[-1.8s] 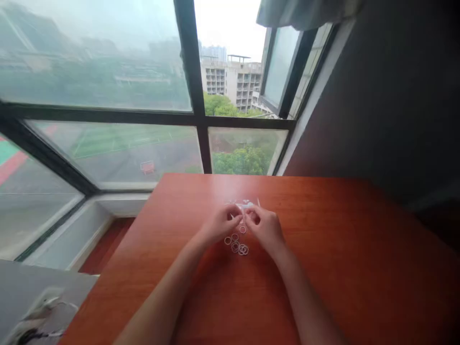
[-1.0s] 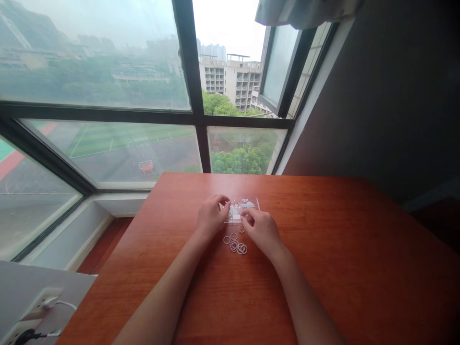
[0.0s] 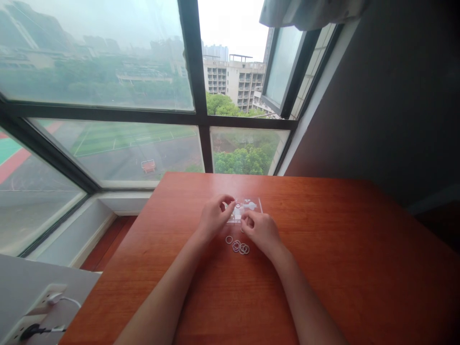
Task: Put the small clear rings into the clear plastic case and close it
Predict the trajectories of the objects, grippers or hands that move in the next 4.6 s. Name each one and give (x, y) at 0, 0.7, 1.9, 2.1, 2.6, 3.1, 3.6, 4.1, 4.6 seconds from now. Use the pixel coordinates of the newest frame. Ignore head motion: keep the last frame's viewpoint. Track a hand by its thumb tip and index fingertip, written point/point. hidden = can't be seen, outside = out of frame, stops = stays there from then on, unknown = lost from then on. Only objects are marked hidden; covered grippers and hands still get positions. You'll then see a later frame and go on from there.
small clear ring: (236, 247) (236, 247) (236, 247) (236, 247) (236, 247) (236, 247) (236, 247) (238, 245) (244, 211)
left hand: (233, 204)/(234, 203) (242, 213)/(244, 214) (232, 204)/(234, 204) (232, 204)/(233, 204) (228, 202)/(229, 203) (229, 205)/(231, 206) (229, 205)/(232, 206) (230, 205)/(232, 206) (235, 207)/(237, 208)
right hand: (243, 225)/(241, 226) (249, 213)/(249, 214) (250, 212)/(248, 213) (246, 217)/(243, 218) (240, 244)/(240, 247) (243, 240)/(239, 243) (242, 242)/(240, 245) (241, 243)/(239, 245) (247, 216)/(246, 217)

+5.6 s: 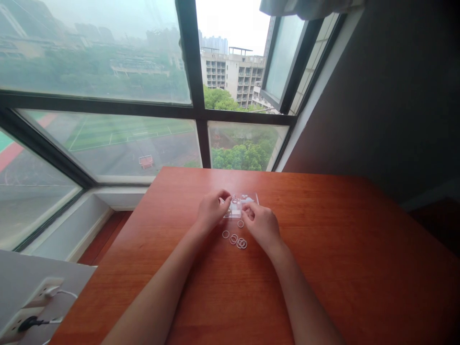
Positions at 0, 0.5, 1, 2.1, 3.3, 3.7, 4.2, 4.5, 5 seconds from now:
small clear ring: (233, 241) (233, 241) (233, 241) (241, 204) hidden hidden hidden hidden hidden
small clear ring: (241, 223) (241, 223) (241, 223) (241, 223) (241, 223) (241, 223) (241, 225) (240, 228) (240, 205)
left hand: (231, 199)/(231, 199) (226, 199)/(228, 199) (227, 199)/(229, 200) (242, 206)/(241, 209) (233, 200)/(232, 202) (229, 199)/(230, 200) (225, 200)/(227, 201) (226, 201)/(228, 202) (235, 205)/(236, 209)
right hand: (245, 213)/(244, 213) (241, 224)/(237, 226) (237, 239)/(237, 242) (247, 208)/(247, 209) (246, 215)/(245, 216) (246, 216)/(245, 217) (244, 226)/(243, 227) (244, 228)/(243, 230) (246, 212)/(244, 214)

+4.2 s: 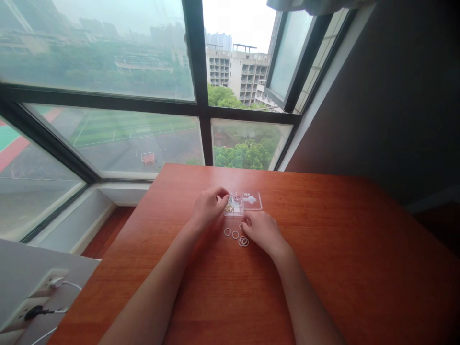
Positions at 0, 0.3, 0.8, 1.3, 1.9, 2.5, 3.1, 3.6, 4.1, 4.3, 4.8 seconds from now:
small clear ring: (242, 223) (242, 226) (242, 203) (243, 206) (239, 202) hidden hidden hidden hidden hidden hidden
small clear ring: (228, 231) (228, 231) (228, 231) (228, 231) (228, 231) (228, 231) (227, 235) (226, 234) (243, 206) stops
left hand: (228, 197)/(229, 198) (228, 198)/(230, 199) (237, 203)/(238, 207) (243, 207)/(243, 210) (236, 202)/(237, 203) (231, 198)/(232, 200) (231, 199)/(233, 200) (231, 199)/(233, 201) (235, 202)/(236, 204) (241, 206)/(241, 209) (238, 205)/(239, 207)
right hand: (246, 224)/(245, 225) (246, 226)/(245, 228) (248, 210)/(246, 212) (249, 208)/(248, 208) (249, 207)/(248, 209) (241, 228)/(237, 229) (232, 232)/(232, 232) (230, 232)/(231, 232) (249, 209)/(247, 210) (250, 207)/(249, 207) (250, 206)/(249, 207)

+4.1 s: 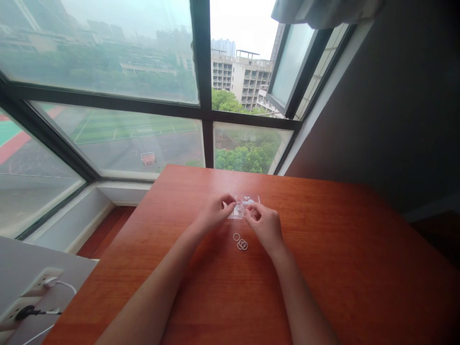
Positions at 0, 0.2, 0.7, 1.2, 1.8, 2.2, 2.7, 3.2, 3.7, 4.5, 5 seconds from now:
small clear ring: (236, 236) (236, 236) (236, 236) (236, 236) (236, 236) (247, 210) (245, 209) (238, 204) hidden hidden hidden
small clear ring: (244, 245) (244, 245) (244, 245) (244, 245) (244, 245) (244, 245) (244, 245) (244, 245) (244, 245) (241, 237) (246, 207)
left hand: (235, 205)/(236, 207) (241, 209)/(241, 213) (238, 208)/(238, 210) (234, 205)/(235, 205) (233, 205)/(235, 205) (236, 205)/(237, 207) (245, 211)/(245, 214) (235, 205)/(236, 206) (234, 204)/(235, 206) (234, 205)/(236, 206) (241, 207)/(242, 209)
right hand: (248, 212)/(247, 214) (250, 211)/(249, 211) (249, 210)/(248, 210) (250, 211)/(248, 212) (240, 235)/(240, 236) (252, 210)/(250, 210) (251, 210)/(250, 211) (252, 210)/(251, 210) (251, 214)/(248, 214) (243, 237)/(243, 240) (250, 212)/(249, 213)

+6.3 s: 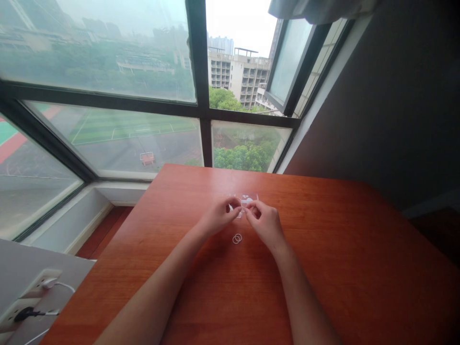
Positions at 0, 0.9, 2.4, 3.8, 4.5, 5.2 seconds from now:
small clear ring: (238, 238) (238, 238) (242, 207) hidden hidden hidden
small clear ring: (236, 240) (236, 240) (236, 240) (235, 236) (244, 208) (243, 204)
left hand: (241, 209)/(241, 211) (231, 202)/(233, 203) (240, 209)/(240, 212) (230, 204)/(232, 204) (242, 209)/(242, 214) (234, 208)/(235, 211)
right hand: (247, 210)/(246, 211) (243, 234)/(238, 235) (249, 210)/(248, 212) (239, 235)/(239, 237) (248, 210)/(248, 211) (252, 207)/(251, 207)

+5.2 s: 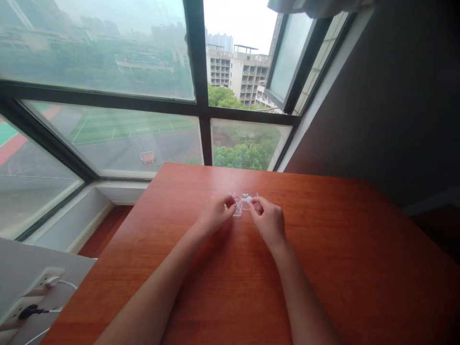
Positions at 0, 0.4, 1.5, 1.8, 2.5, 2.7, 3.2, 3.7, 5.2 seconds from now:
left hand: (234, 207)/(235, 209) (233, 204)/(234, 206) (231, 215)/(227, 193) (231, 216)/(228, 195) (234, 215)/(228, 195) (234, 215)/(229, 196) (233, 216)/(231, 201) (235, 217)/(234, 198) (236, 220)/(235, 196)
right hand: (252, 205)/(251, 206) (255, 204)/(253, 204) (258, 209)/(258, 198) (258, 208)/(259, 197) (238, 214)/(238, 199) (237, 214)/(237, 199) (235, 213)/(241, 198) (235, 212)/(242, 199) (245, 210)/(244, 197)

